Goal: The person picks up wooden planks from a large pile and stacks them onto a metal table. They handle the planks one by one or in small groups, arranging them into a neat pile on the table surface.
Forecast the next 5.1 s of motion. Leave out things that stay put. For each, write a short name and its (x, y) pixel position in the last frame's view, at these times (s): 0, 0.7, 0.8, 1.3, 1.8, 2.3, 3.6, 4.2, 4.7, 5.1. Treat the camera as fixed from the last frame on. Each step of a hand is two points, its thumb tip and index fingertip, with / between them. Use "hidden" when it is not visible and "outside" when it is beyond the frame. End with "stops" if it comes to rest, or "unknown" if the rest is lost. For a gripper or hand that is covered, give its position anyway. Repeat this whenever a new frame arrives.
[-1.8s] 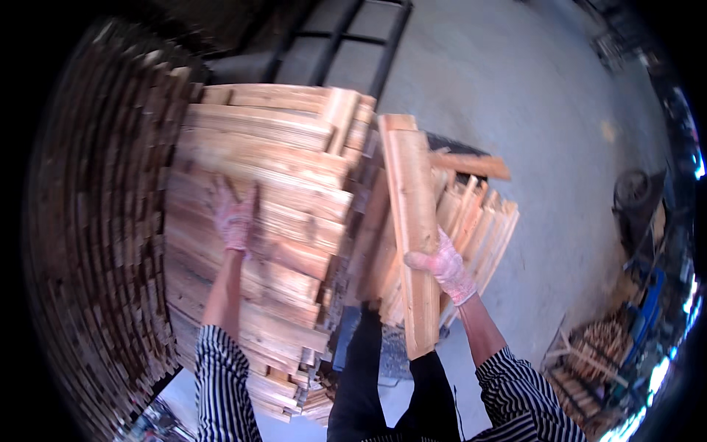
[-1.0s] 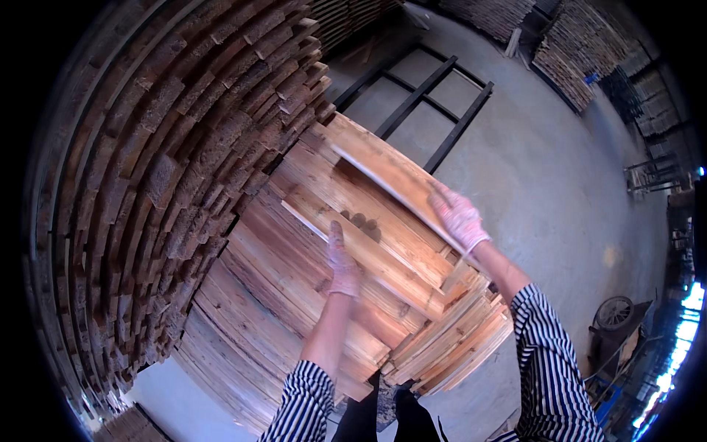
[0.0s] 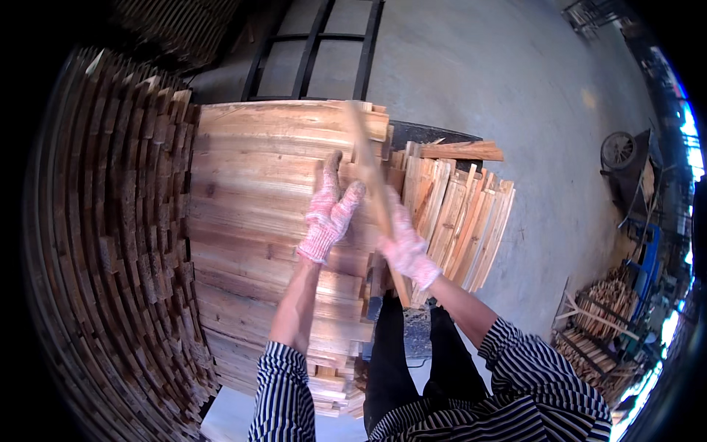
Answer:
pale wooden plank: (378, 201) (424, 206) (416, 217) (420, 261) (402, 284) (394, 297) (442, 238) (479, 255) (482, 263) (482, 268)
whitish knotty wooden plank: hidden hidden hidden hidden hidden hidden (429, 217) (444, 229) (456, 236) (463, 259)
thin tan wooden plank: hidden hidden hidden hidden hidden hidden (448, 261) (460, 264) (471, 264) (473, 266)
left hand: (354, 189)/(332, 166) (325, 193)/(291, 168) (273, 275)/(247, 263) (284, 398)/(295, 388) (289, 400)/(296, 387) (287, 397)/(290, 386) (428, 302)/(409, 281) (454, 285)/(449, 283) (470, 288)/(463, 277) (482, 328)/(461, 313)
right hand: (368, 243)/(366, 208) (416, 204)/(432, 184) (409, 208)/(431, 189) (434, 249)/(441, 225) (405, 275)/(406, 253) (400, 294)/(404, 272) (447, 261)/(459, 239) (476, 278)/(476, 264) (481, 285)/(474, 279) (469, 286)/(464, 280)

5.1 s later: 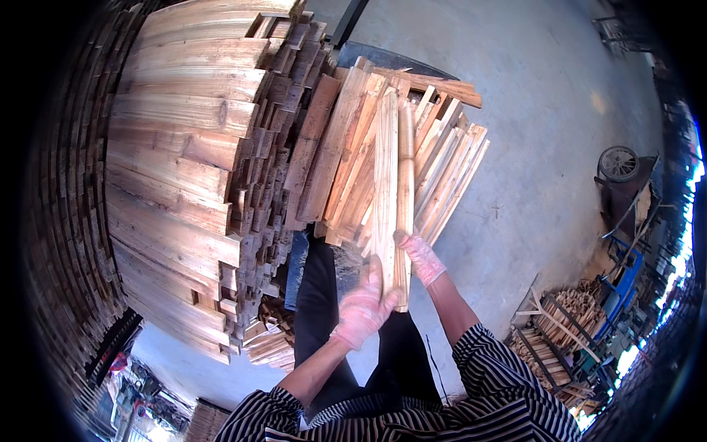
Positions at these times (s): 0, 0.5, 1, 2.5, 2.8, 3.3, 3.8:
pale wooden plank: (404, 204) (369, 244) (242, 184) (223, 111) stops
whitish knotty wooden plank: (384, 193) (324, 247) (149, 301) (157, 298) (154, 289) (166, 278) (153, 295)
thin tan wooden plank: (397, 204) (351, 249) (198, 312) (197, 291) stops
long pale wooden plank: hidden hidden hidden hidden (327, 147) (351, 144) (229, 109)
left hand: (397, 292)/(372, 265) (360, 250)/(357, 240) (208, 318)/(190, 292) (193, 321)/(167, 315) (180, 305)/(157, 308) (186, 300)/(167, 301) (188, 296)/(160, 295)
right hand: (391, 231)/(388, 226) (369, 320)/(375, 271) (311, 218)/(285, 149) (273, 79)/(279, 36) (309, 213)/(323, 206) (336, 209)/(348, 208) (216, 135)/(225, 115)

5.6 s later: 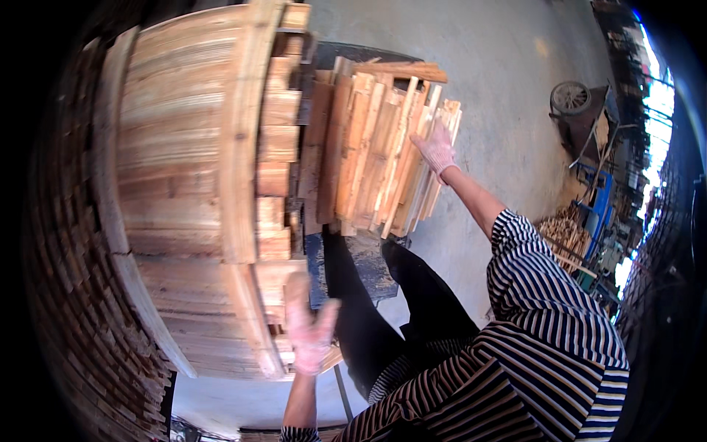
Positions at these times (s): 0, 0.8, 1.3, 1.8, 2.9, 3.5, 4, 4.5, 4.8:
bunch of wide wooden planks: (400, 155) (403, 152) (409, 168) (402, 166) (437, 239) (308, 361) (222, 361) stops
bunch of thin wooden planks: (420, 166) (419, 165) (419, 175) (427, 184) (453, 223) (314, 335) (179, 265) (174, 278) (174, 278)
left hand: (336, 309)/(310, 277) (407, 204)/(377, 195) (401, 213)/(374, 194) (404, 205)/(381, 199) (433, 221)/(429, 216) (299, 363)/(294, 332) (212, 361)/(211, 361) (230, 365)/(229, 354) (223, 344)/(221, 351)
right hand: (410, 138)/(433, 120) (409, 173)/(427, 167) (419, 188)/(410, 185) (436, 191)/(421, 189) (441, 220)/(432, 193) (322, 348)/(268, 289) (195, 261)/(150, 232) (233, 368)/(192, 349) (214, 312)/(170, 293)

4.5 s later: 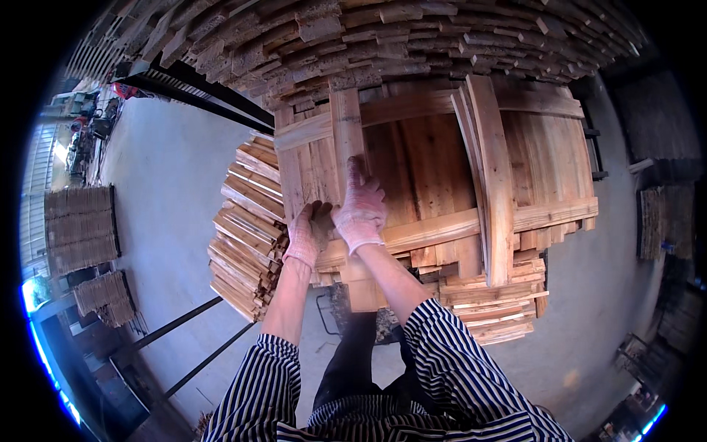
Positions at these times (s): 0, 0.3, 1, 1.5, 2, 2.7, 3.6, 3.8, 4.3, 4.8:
bunch of wide wooden planks: (353, 199) (356, 203) (322, 204) (316, 190) stops
bunch of thin wooden planks: (488, 177) (488, 177) (488, 177) (488, 177) (488, 177) (458, 177) (413, 184) stops
left hand: (313, 200)/(323, 197) (360, 196)/(334, 189) (308, 196)/(295, 186) (302, 179)/(292, 170) (305, 190)/(303, 197) (300, 193)/(303, 198) (298, 195)/(300, 199) (299, 196)/(300, 201) (288, 193)/(279, 189) (433, 321)/(424, 311)
right hand: (340, 210)/(365, 161) (419, 195)/(440, 151) (341, 196)/(352, 169) (340, 182)/(345, 150) (387, 172)/(403, 145) (429, 177)/(445, 151) (454, 171)/(469, 147) (463, 167)/(473, 143) (395, 171)/(405, 153) (469, 315)/(471, 319)

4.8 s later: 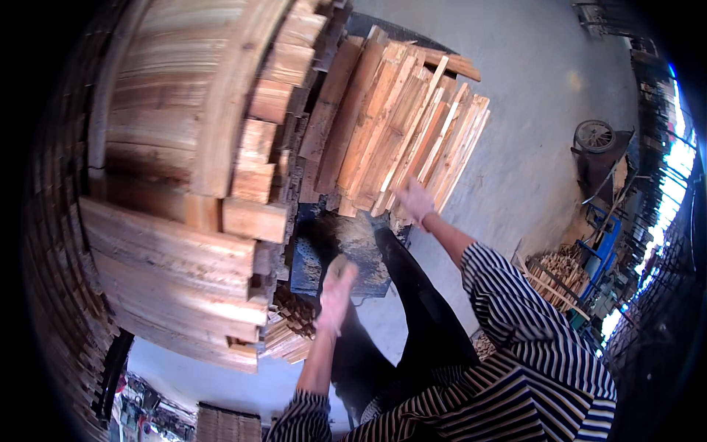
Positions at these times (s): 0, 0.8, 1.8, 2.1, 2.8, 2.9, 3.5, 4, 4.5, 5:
bunch of orange-tan wooden planks: (414, 138) (412, 146) (423, 204) (419, 183) (174, 277) (172, 278) (147, 253) (151, 226) (142, 201) (121, 145)
left hand: (346, 269)/(337, 259) (423, 206)/(412, 203) (447, 210)/(416, 198) (475, 215)/(400, 195) (171, 299)/(182, 246) (161, 322)/(168, 262) (124, 273)/(145, 236) (116, 246)/(135, 213) (107, 228)/(135, 196) (179, 164)/(120, 158)
right hand: (384, 189)/(397, 182) (428, 140)/(418, 141) (432, 171)/(415, 183) (478, 209)/(439, 172) (177, 336)/(126, 252) (156, 311)/(120, 247) (141, 290)/(121, 239) (132, 210)/(118, 180) (134, 131)/(127, 104) (129, 109)/(127, 71)

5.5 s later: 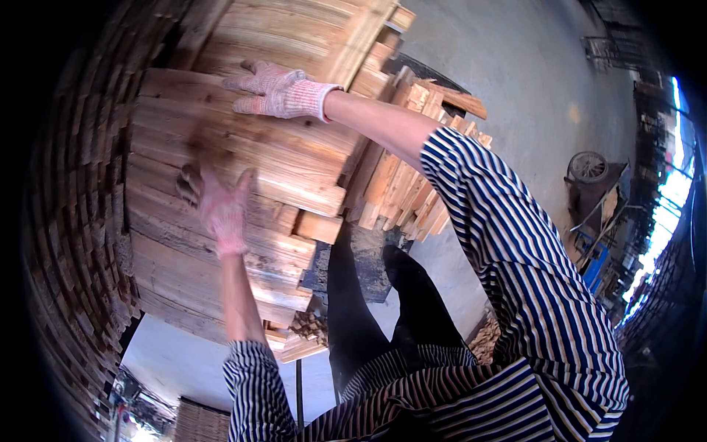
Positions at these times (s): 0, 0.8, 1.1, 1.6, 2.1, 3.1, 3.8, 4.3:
tan wooden plank: hidden (394, 185) (402, 159) (378, 156) (409, 192) (299, 70) (280, 67) (268, 60)
knotty reddish wooden plank: hidden (406, 152) (406, 152) (378, 146) (435, 185) (267, 178) (245, 148) outside
left hand: (256, 179)/(202, 157) (345, 179)/(330, 185) (412, 212)/(392, 196) (362, 205)/(341, 192) (429, 266)/(403, 238) (217, 155)/(241, 130) (212, 146)/(235, 124) (284, 96)/(221, 66)
right hand: (232, 108)/(225, 81) (406, 206)/(405, 197) (400, 166)/(413, 152) (362, 165)/(391, 156) (415, 200)/(402, 203) (304, 85)/(289, 43) (255, 74)/(250, 42) (278, 9)/outside

